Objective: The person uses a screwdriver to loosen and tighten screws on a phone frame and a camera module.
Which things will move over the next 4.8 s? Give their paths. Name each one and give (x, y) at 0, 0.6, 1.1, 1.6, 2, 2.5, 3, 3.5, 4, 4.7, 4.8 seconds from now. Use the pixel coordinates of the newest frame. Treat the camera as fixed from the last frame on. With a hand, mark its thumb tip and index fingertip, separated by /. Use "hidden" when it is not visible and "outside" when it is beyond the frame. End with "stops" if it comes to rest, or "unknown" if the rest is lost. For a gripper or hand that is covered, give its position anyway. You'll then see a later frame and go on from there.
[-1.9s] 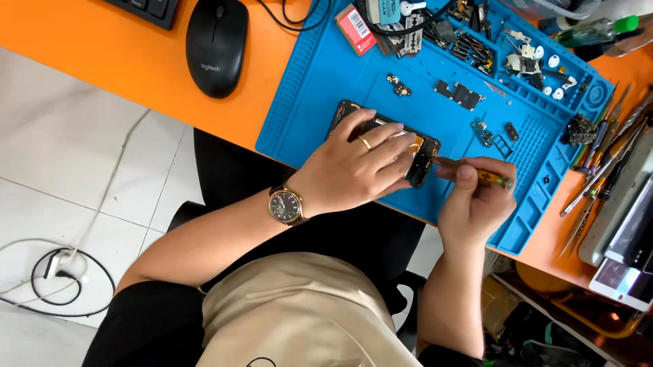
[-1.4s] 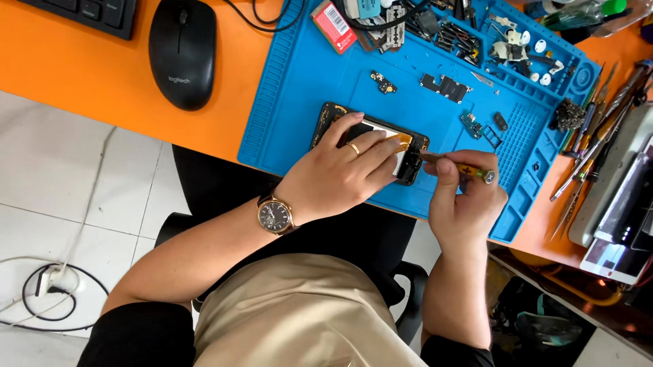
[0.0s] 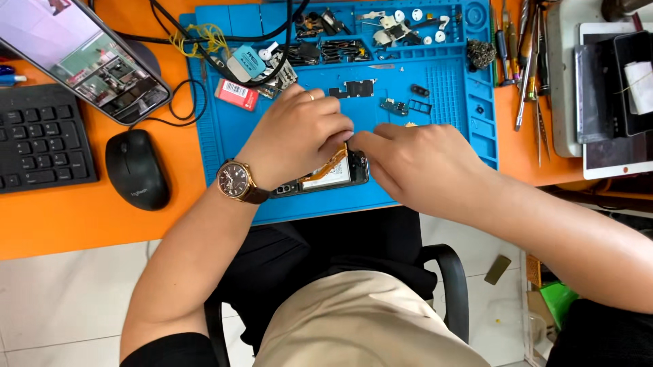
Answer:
yellow-handled precision screwdriver: hidden (399, 137) (394, 136) (379, 134) (370, 130) (403, 137) (398, 152) (411, 142) (391, 155) (404, 149) (412, 153)
left hand: (351, 134)/(343, 135) (350, 139)/(338, 141) (333, 123)/(327, 110) (344, 119)/(344, 120) (352, 142)/(350, 130) (346, 129)/(346, 137) (368, 133)/(362, 128) (300, 105)/(298, 113) (332, 87)/(334, 85) (356, 146)/(345, 144) (343, 137)/(331, 134)
right hand: (382, 159)/(356, 143) (379, 139)/(382, 140) (376, 135)/(394, 139) (377, 141)/(366, 131) (375, 130)/(365, 133) (386, 138)/(384, 139) (384, 151)/(384, 151) (369, 158)/(383, 156) (381, 161)/(365, 146) (390, 146)/(393, 147) (390, 150)/(393, 153)

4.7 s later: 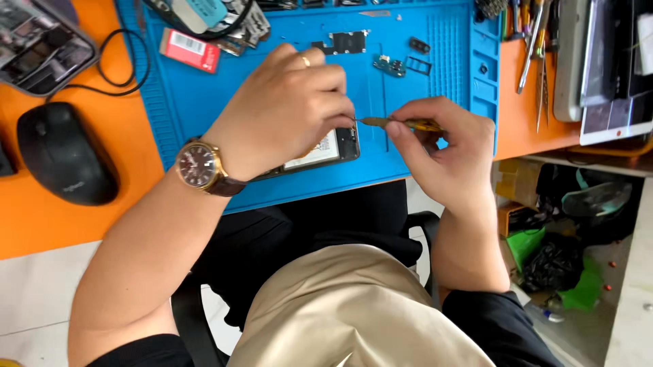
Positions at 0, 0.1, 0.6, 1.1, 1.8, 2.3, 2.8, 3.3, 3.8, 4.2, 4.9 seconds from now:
yellow-handled precision screwdriver: (410, 124) (419, 128) (398, 142) (393, 135) (387, 136) (397, 127) (379, 142) (382, 141) (388, 138) (401, 136) (397, 131)
left hand: (351, 119)/(337, 117) (334, 108)/(321, 104) (313, 87)/(295, 84) (303, 62)/(290, 58) (308, 88)/(297, 60) (301, 59)/(294, 53) (281, 73)/(278, 43) (268, 67)/(250, 65) (329, 105)/(314, 87) (332, 118)/(313, 116) (285, 76)/(274, 74)
right hand: (394, 120)/(397, 122) (393, 125)/(396, 129) (375, 135)/(382, 143) (363, 130)/(379, 146) (362, 128)/(377, 138) (370, 140)/(340, 119) (365, 146)/(354, 125) (366, 146)/(365, 121) (367, 145)/(369, 138) (384, 134)/(387, 136) (363, 132)/(371, 139)

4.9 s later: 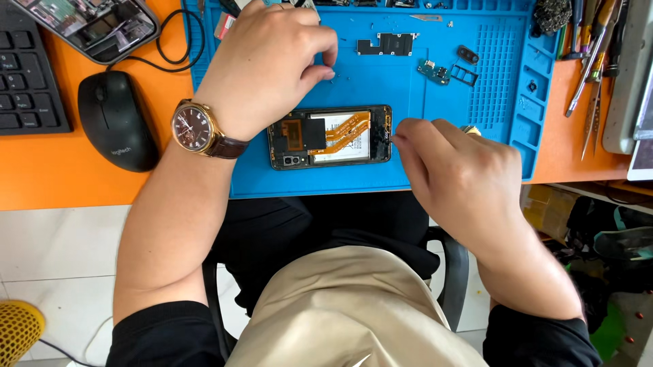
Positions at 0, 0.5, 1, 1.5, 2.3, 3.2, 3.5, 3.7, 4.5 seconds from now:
yellow-handled precision screwdriver: (439, 136) (423, 142) (425, 144) (432, 141) (445, 133) (431, 140) (432, 142) (418, 153) (414, 152)
left hand: (331, 68)/(320, 64) (323, 61)/(320, 67) (334, 56)/(321, 60) (330, 54)/(317, 56) (371, 123)/(365, 103) (369, 105)/(364, 100) (371, 105)/(363, 103) (372, 102)/(362, 104) (375, 93)/(359, 98)
right hand: (403, 133)/(410, 141) (410, 146)/(404, 121) (422, 144)/(406, 126) (416, 143)/(412, 123) (427, 127)/(421, 127) (418, 133)/(410, 127) (417, 136)/(410, 131) (403, 146)/(396, 140) (391, 153)/(386, 148)

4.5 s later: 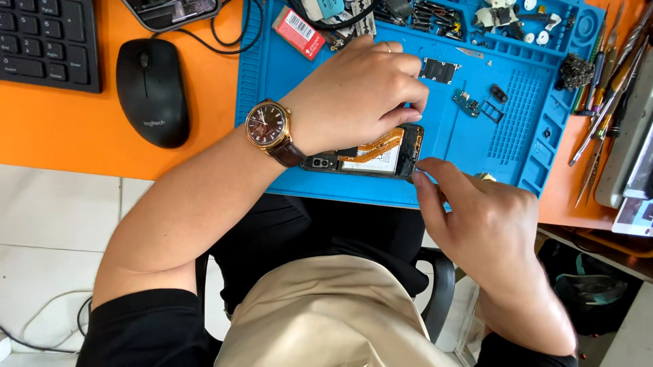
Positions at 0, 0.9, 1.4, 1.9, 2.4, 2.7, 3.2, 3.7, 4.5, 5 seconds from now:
yellow-handled precision screwdriver: (449, 177) (473, 197) (497, 195) (499, 187) (487, 187) (482, 188) (481, 186) stops
left hand: (417, 115)/(401, 117) (400, 170)/(392, 158) (388, 128)/(377, 128) (373, 75)/(389, 77) (332, 67)/(374, 62) (351, 83)/(378, 73) (350, 82)/(376, 78) (354, 82)/(380, 87) (366, 86)/(391, 97) (359, 73)/(389, 74)
right hand: (426, 175)/(421, 169) (450, 190)/(448, 194) (476, 181)/(481, 186) (479, 177)/(485, 179) (470, 176)/(476, 179) (463, 177)/(469, 180) stops

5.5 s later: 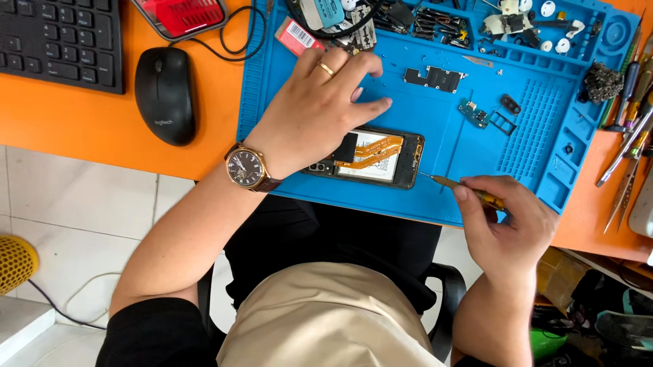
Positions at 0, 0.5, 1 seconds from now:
left hand: (356, 84)/(384, 95) (365, 79)/(390, 73) (322, 68)/(369, 69)
right hand: (461, 183)/(466, 185) (471, 184)/(481, 180) (469, 184)/(482, 181)

